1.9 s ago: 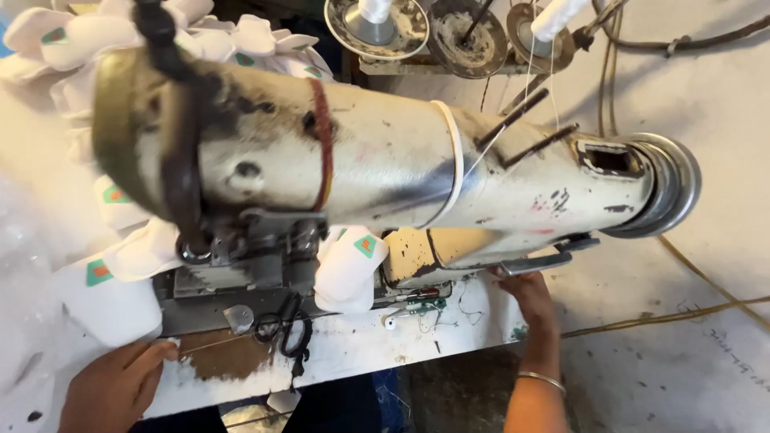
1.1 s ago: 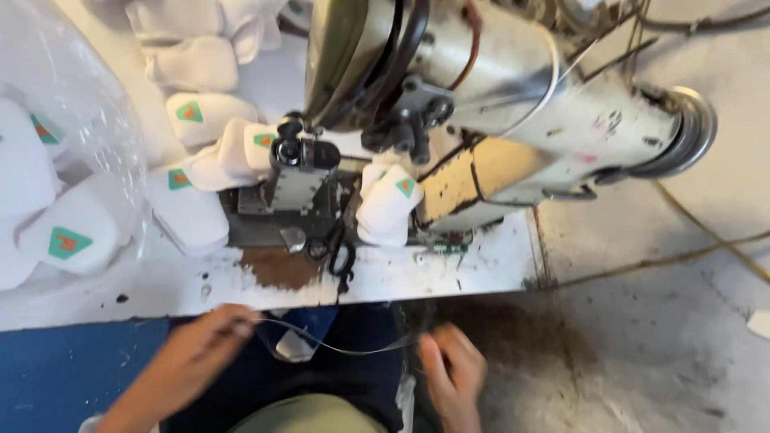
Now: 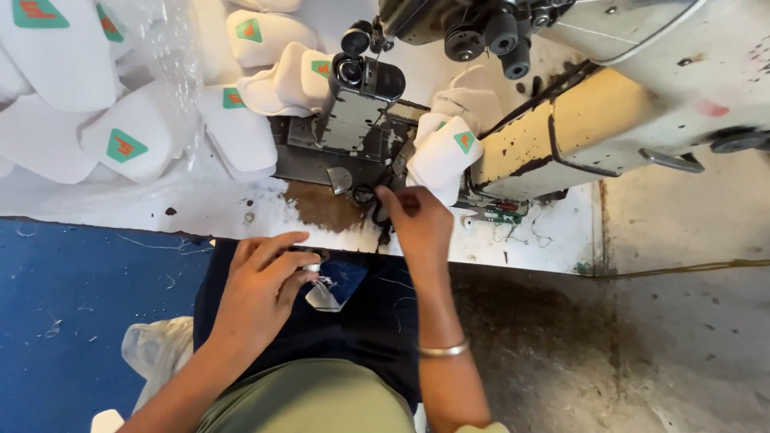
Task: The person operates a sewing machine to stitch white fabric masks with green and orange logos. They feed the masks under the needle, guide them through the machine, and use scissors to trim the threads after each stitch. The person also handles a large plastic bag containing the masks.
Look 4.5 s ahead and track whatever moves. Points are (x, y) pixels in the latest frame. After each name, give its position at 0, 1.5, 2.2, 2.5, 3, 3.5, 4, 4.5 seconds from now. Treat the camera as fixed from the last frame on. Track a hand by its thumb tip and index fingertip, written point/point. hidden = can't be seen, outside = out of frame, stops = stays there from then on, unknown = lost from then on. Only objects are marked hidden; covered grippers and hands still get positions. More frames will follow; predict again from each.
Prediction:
black-handled scissors: (383, 198) (346, 284) (357, 285) (348, 278) (393, 191) (389, 179) stops
small bobbin of white thread: (312, 266) (279, 220) (283, 211) (285, 204) (296, 205) (327, 210) (328, 110) (357, 70)
left hand: (307, 275)/(311, 260) (282, 223)/(287, 217) (285, 213)/(290, 209) (290, 208)/(293, 205) (300, 213)/(297, 201) (330, 220)/(329, 205) (329, 115)/(330, 119) (365, 75)/(364, 62)
right hand: (381, 190)/(396, 197) (349, 334)/(371, 284) (364, 327)/(382, 289) (352, 326)/(374, 286) (391, 228)/(411, 214) (351, 222)/(347, 223) (359, 225)/(358, 224) (342, 248)/(343, 252)

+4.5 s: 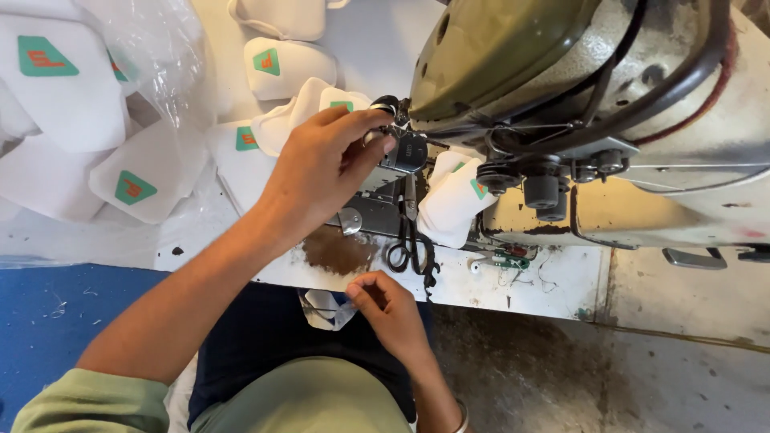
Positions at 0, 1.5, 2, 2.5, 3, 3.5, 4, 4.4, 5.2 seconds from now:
small metal bobbin cover: (349, 221) (349, 221) (349, 221) (349, 221) (349, 221) (349, 221) (327, 228) (328, 123) (365, 130)
left hand: (388, 142)/(388, 124) (361, 132)/(366, 141) (331, 124)/(363, 106) (345, 167)/(357, 129) (343, 163)/(356, 127) (361, 131)/(359, 91) (325, 245)/(314, 213) (331, 148)/(322, 113) (345, 110)/(315, 61)

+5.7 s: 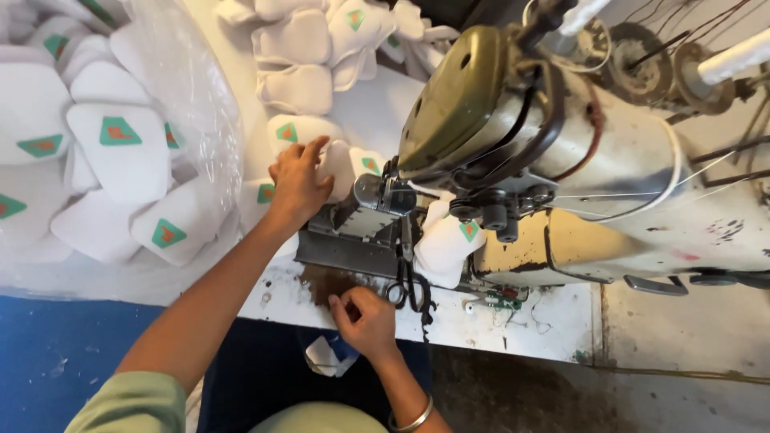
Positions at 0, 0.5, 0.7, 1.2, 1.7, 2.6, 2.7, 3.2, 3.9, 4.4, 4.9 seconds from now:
white fabric mask with logo: (366, 165) (364, 164) (369, 160) (363, 183) (366, 193) (375, 173) (377, 173) (378, 167) stops
white fabric mask with logo: (256, 201) (256, 201) (256, 201) (256, 201) (256, 201) (256, 201) (256, 201) (285, 241) (354, 293) (362, 220) (362, 213)
sewing machine reverse lever: (656, 285) (656, 285) (656, 285) (656, 285) (656, 285) (621, 300) (629, 303) (638, 294) (638, 294) (638, 294) (610, 298)
left hand: (330, 180)/(324, 136) (369, 167)/(354, 141) (367, 155)/(368, 132) (362, 215)/(357, 193) (369, 232)/(362, 205) (372, 185)/(376, 166) (356, 198)/(349, 171) (297, 263)/(248, 231) (360, 331)/(374, 293) (382, 264)/(378, 200) (372, 257)/(380, 196)
right hand: (331, 296)/(344, 303) (332, 292)/(343, 301) (333, 289)/(344, 298) (384, 276)/(382, 276) (410, 187)/(405, 181) (586, 283)/(603, 288) (588, 282)/(608, 287) (357, 303)/(364, 285) (386, 305)/(386, 287) (409, 247)/(421, 238) (586, 288)/(596, 294)

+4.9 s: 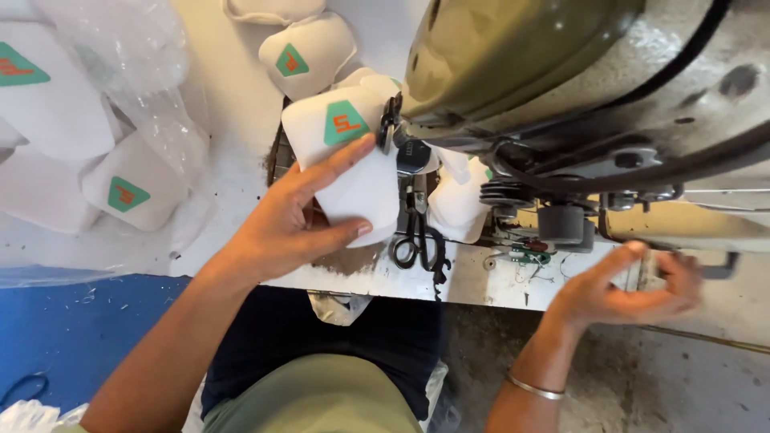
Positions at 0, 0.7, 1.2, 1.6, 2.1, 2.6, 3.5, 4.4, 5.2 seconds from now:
white fabric mask with logo: (349, 166) (348, 128) (330, 129) (342, 166) (338, 133) (366, 87) stops
white fabric mask with logo: (136, 183) (136, 183) (136, 183) (136, 183) (136, 183) (136, 183) (263, 307) (358, 180) (348, 151)
sewing machine reverse lever: (700, 269) (732, 269) (732, 269) (732, 269) (732, 269) (732, 269) (732, 269) (732, 269) (696, 265)
left hand: (365, 228)/(372, 141) (349, 170)/(379, 102) (336, 163)/(312, 116) (358, 221)/(355, 185) (356, 179)/(354, 133) (207, 205)/(173, 171) (251, 314)/(214, 223) (401, 233)/(372, 158) (373, 213)/(371, 127)
right hand: (658, 248)/(672, 255) (387, 175)/(413, 195) (402, 169)/(431, 189) (402, 174)/(425, 188) (660, 235)/(698, 255) (636, 240)/(666, 241) (305, 318)/(311, 273) (407, 170)/(435, 182) (637, 239)/(675, 252)

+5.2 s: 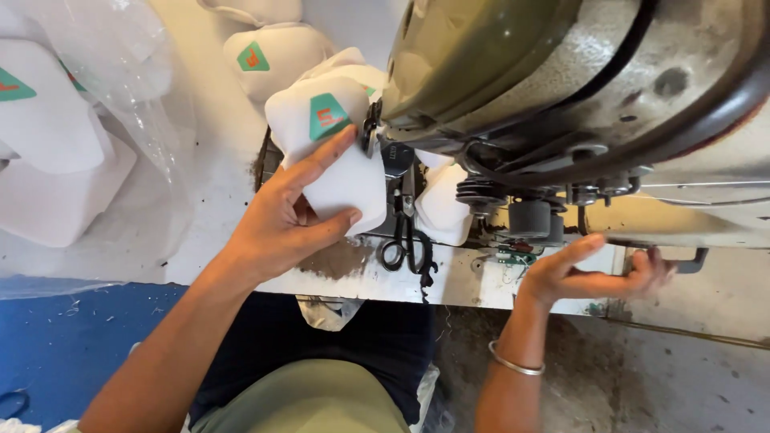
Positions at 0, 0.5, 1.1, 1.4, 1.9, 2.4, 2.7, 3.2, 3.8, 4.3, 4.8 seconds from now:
white fabric mask with logo: (331, 156) (355, 137) (305, 136) (306, 129) (326, 167) (322, 137) (323, 129) (337, 104) stops
white fabric mask with logo: (36, 106) (36, 106) (36, 106) (36, 106) (36, 106) (36, 106) (36, 106) (78, 132) (307, 267) (348, 194) (334, 173)
sewing machine reverse lever: (668, 263) (718, 274) (718, 274) (718, 274) (718, 274) (696, 285) (621, 259) (717, 316) (717, 316) (717, 316) (674, 279)
left hand: (356, 218)/(352, 132) (349, 188)/(374, 104) (358, 189)/(327, 120) (297, 152)/(263, 97) (355, 228)/(343, 181) (352, 184)/(351, 139) (308, 165)/(321, 131) (54, 148)/outside (305, 290)/(298, 254) (390, 255)/(369, 176) (359, 235)/(358, 151)
right hand: (616, 239)/(652, 251) (394, 199)/(403, 199) (383, 176)/(407, 192) (377, 173)/(405, 195) (382, 185)/(406, 197) (680, 266)/(704, 283) (607, 241)/(639, 252) (443, 245)/(437, 230) (347, 280)/(341, 261) (399, 204)/(412, 194) (638, 258)/(671, 272)

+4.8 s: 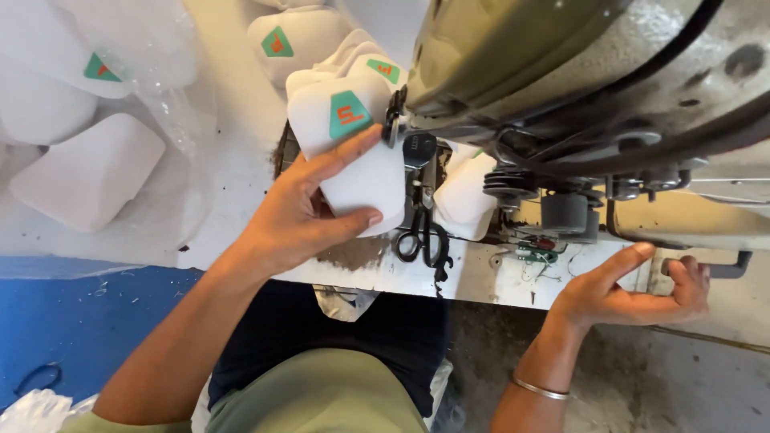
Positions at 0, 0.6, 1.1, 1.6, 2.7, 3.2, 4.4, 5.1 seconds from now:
white fabric mask with logo: (350, 156) (355, 117) (325, 119) (333, 164) (295, 136) stops
white fabric mask with logo: (88, 172) (88, 172) (88, 172) (88, 172) (88, 172) (231, 250) (364, 161) (372, 136)
sewing machine reverse lever: (704, 268) (742, 261) stops
left hand: (375, 218)/(375, 133) (362, 171)/(390, 93) (345, 161)/(326, 111) (349, 212)/(342, 177) (119, 190)/(75, 166) (188, 264)/(193, 243) (392, 221)/(384, 134) (370, 195)/(399, 108)
right hand: (663, 249)/(698, 264) (395, 170)/(418, 184) (392, 164)/(421, 182) (401, 166)/(419, 180) (657, 239)/(690, 244) (340, 257)/(321, 248) (611, 217)/(662, 217) (423, 190)/(434, 199)

